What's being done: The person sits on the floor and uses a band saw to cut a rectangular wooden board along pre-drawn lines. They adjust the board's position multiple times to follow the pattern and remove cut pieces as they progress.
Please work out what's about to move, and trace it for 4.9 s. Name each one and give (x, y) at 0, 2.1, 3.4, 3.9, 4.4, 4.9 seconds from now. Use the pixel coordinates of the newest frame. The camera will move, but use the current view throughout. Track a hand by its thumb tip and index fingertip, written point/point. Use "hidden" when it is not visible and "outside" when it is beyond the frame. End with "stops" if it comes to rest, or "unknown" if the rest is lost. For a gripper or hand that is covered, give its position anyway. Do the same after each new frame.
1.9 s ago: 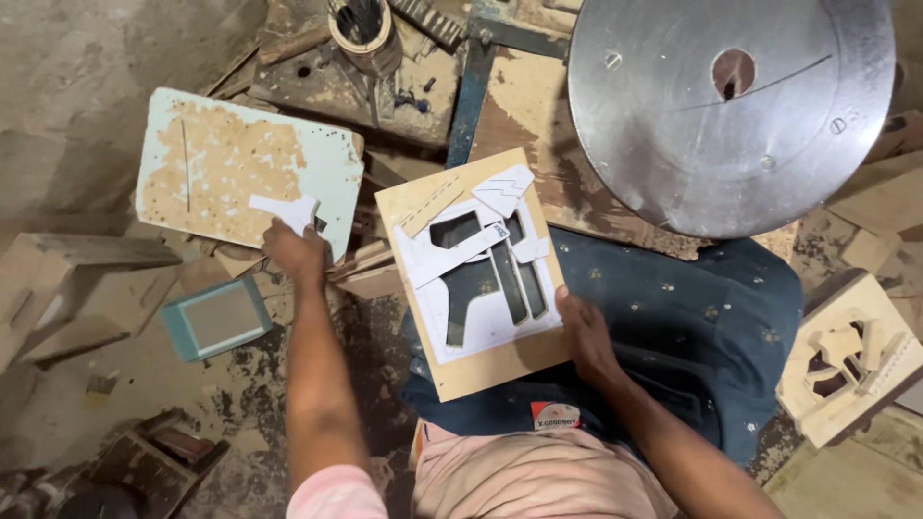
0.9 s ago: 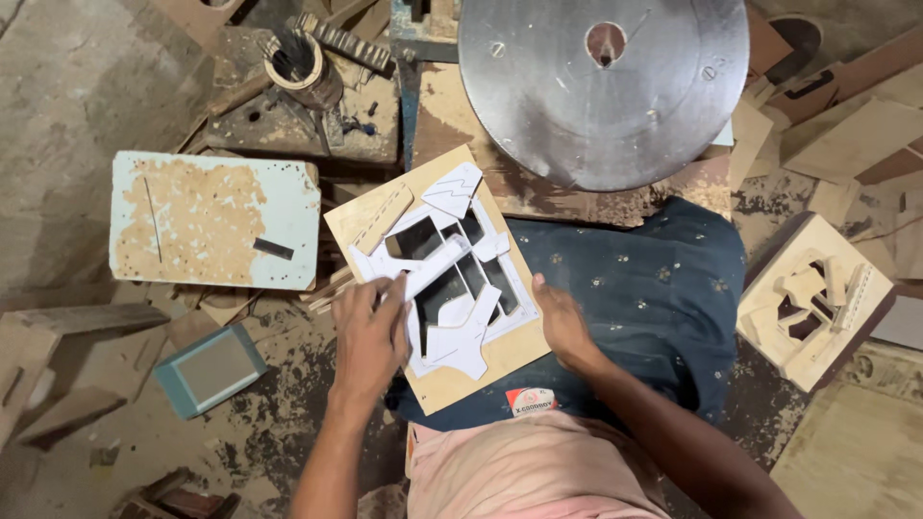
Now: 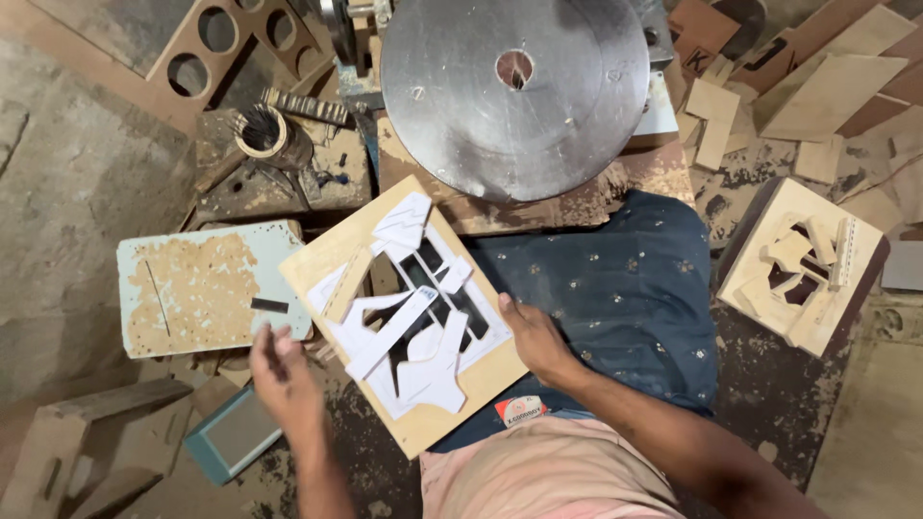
cut-out plywood board with white paper template: (408, 314) (858, 253) hidden hidden hidden hidden
printed plywood board with drawn pattern: hidden hidden (346, 341) (329, 348) (352, 320) (376, 299)
left hand: (290, 338)/(270, 322) (452, 320)/(442, 325) (350, 315)/(341, 330) (310, 338)/(308, 350) (305, 315)/(301, 328) (358, 307)/(355, 319)
right hand: (506, 295)/(490, 316) (902, 299)/(876, 317) unknown

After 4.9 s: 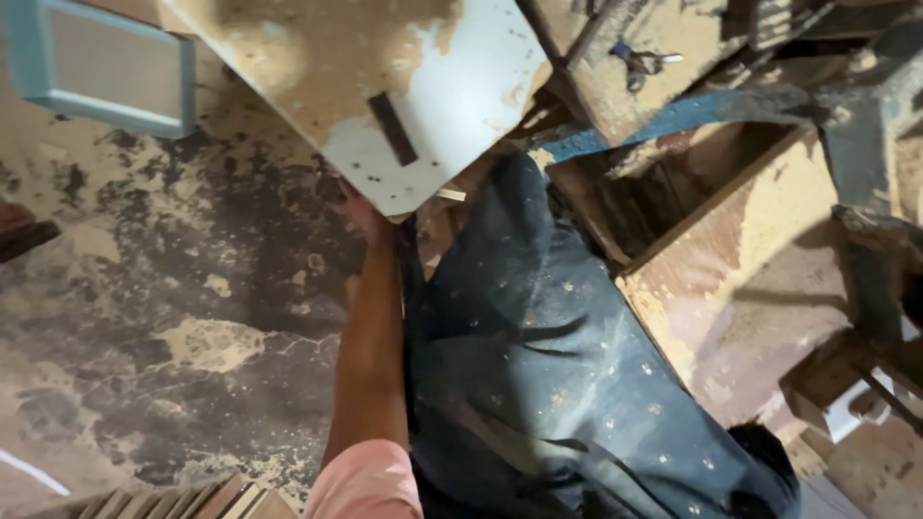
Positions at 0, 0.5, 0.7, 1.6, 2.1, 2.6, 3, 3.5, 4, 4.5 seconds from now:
printed plywood board with drawn pattern: (412, 197) (450, 193) (429, 209) (277, 438) outside (591, 494) outside (776, 474) (804, 465) (749, 473)
small dark metal scraper blade: (392, 128) (392, 128) (392, 128) (392, 128) (392, 128) (392, 128) (392, 128) (392, 128) (392, 128) (369, 150)
left hand: (377, 166)/(356, 165) (419, 177)/(395, 176) (420, 196)/(398, 193) outside outside (527, 479)/(552, 447) outside/(787, 496) (799, 390)/(806, 316) (408, 246)/(396, 237) (396, 186)/(355, 204)
right hand: (730, 475)/(738, 437) (733, 496)/(739, 457) (736, 503)/(742, 464) outside outside outside outside outside outside outside

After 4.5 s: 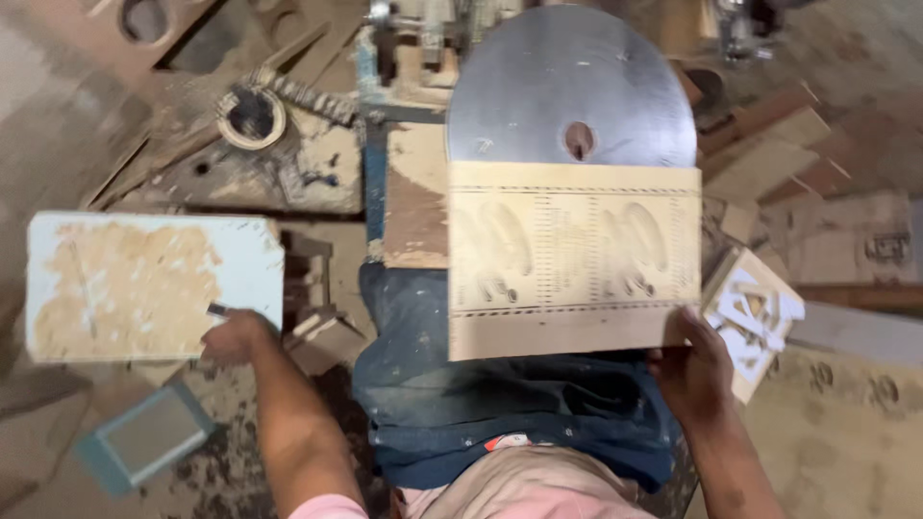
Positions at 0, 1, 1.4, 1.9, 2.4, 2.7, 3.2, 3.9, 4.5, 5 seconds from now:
printed plywood board with drawn pattern: (574, 259) (576, 260) (590, 263) (596, 273) (597, 281) (592, 278) (578, 290) (564, 290) (575, 291) (580, 286)
small dark metal scraper blade: (221, 310) (471, 344) (516, 318) (528, 253) (547, 223) (531, 227) hidden hidden hidden (494, 333)
left hand: (219, 308)/(209, 333) (487, 351)/(494, 345) (501, 354)/(498, 326) (500, 335)/(492, 306) (500, 343)/(490, 313) (496, 343)/(486, 313) (478, 352)/(473, 324) (475, 361)/(470, 333) (480, 370)/(474, 341) (473, 368)/(479, 349)
right hand: (689, 313)/(670, 312) (664, 330)/(703, 307) (538, 310)/(537, 314) (546, 269)/(532, 258) (561, 244)/(554, 236) (545, 273)/(539, 267) (586, 284)/(583, 282) (601, 279)/(600, 274) (578, 357)/(579, 337) (539, 355)/(535, 337)

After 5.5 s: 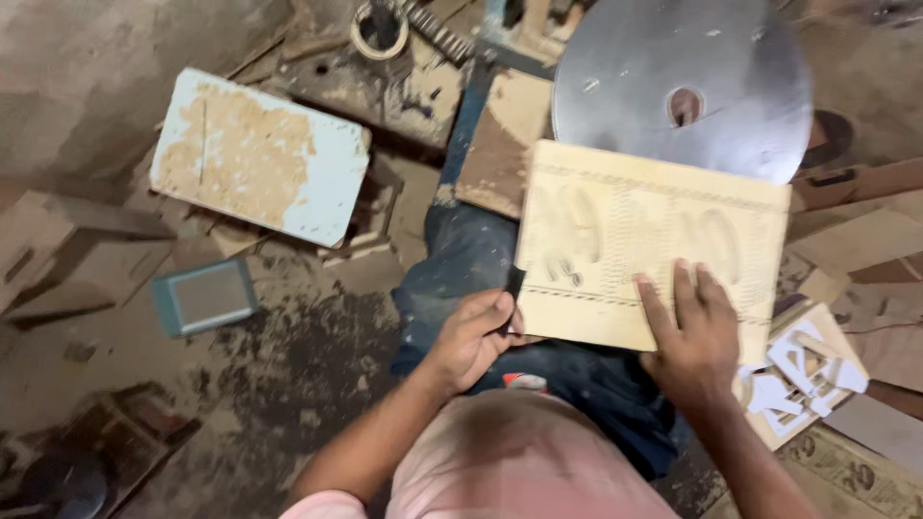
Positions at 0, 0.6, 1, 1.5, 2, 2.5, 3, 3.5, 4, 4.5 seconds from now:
printed plywood board with drawn pattern: (652, 251) (660, 250) (648, 255) (824, 306) (722, 211) (773, 134) (783, 56) (793, 57) (795, 61) (736, 94)
small dark metal scraper blade: (512, 293) (288, 181) stops
left hand: (500, 297)/(511, 316) (336, 182)/(303, 174) (426, 395)/(424, 381) (414, 335)/(407, 332) (694, 106)/(684, 100) (682, 59)/(705, 85) (704, 8)/(717, 43) (723, 29)/(723, 62) (728, 44)/(729, 72) (715, 92)/(711, 83)
right hand: (634, 342)/(635, 280) (668, 334)/(655, 278) (670, 330)/(656, 287) (827, 377)/(853, 345) (789, 258)/(763, 231) (832, 155)/(779, 141) (856, 66)/(789, 62) (873, 71)/(818, 68) (869, 74)/(810, 69) (772, 110)/(807, 105)

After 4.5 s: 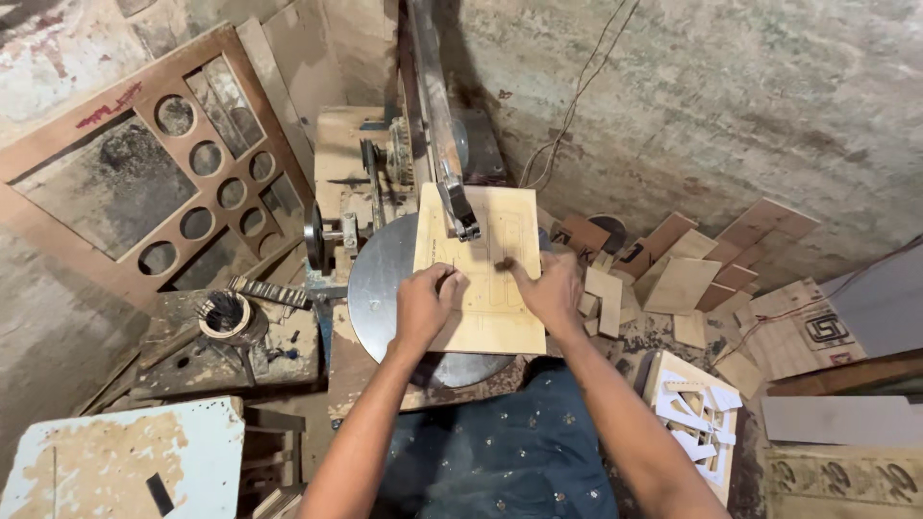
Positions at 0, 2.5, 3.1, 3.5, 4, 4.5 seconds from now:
saw upper arm with blade clamp and lever: (459, 206) (473, 239) (482, 236) (483, 239) (487, 225) (491, 212)
left hand: (460, 277)/(456, 271) (466, 277)/(449, 251) (466, 269)/(460, 251) (467, 270)/(462, 250) (472, 272)/(470, 258) (471, 277)/(472, 260)
right hand: (510, 266)/(530, 254) (431, 194)/(450, 206) (440, 195)/(460, 189) (442, 192)/(471, 167) (441, 190)/(457, 173) (494, 321)/(495, 302)

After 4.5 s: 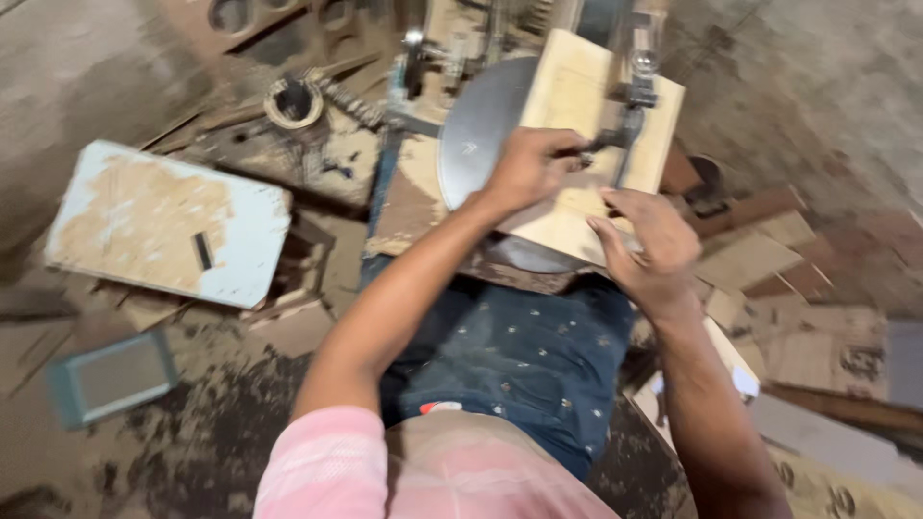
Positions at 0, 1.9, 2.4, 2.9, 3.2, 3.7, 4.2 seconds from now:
saw upper arm with blade clamp and lever: (639, 89) hidden hidden (593, 107) stops
left hand: (576, 159)/(585, 140) (480, 189)/(489, 174) (474, 188)/(486, 173) (475, 189)/(485, 175) (471, 192)/(479, 179) (486, 179)/(491, 167) (486, 195)/(497, 184)

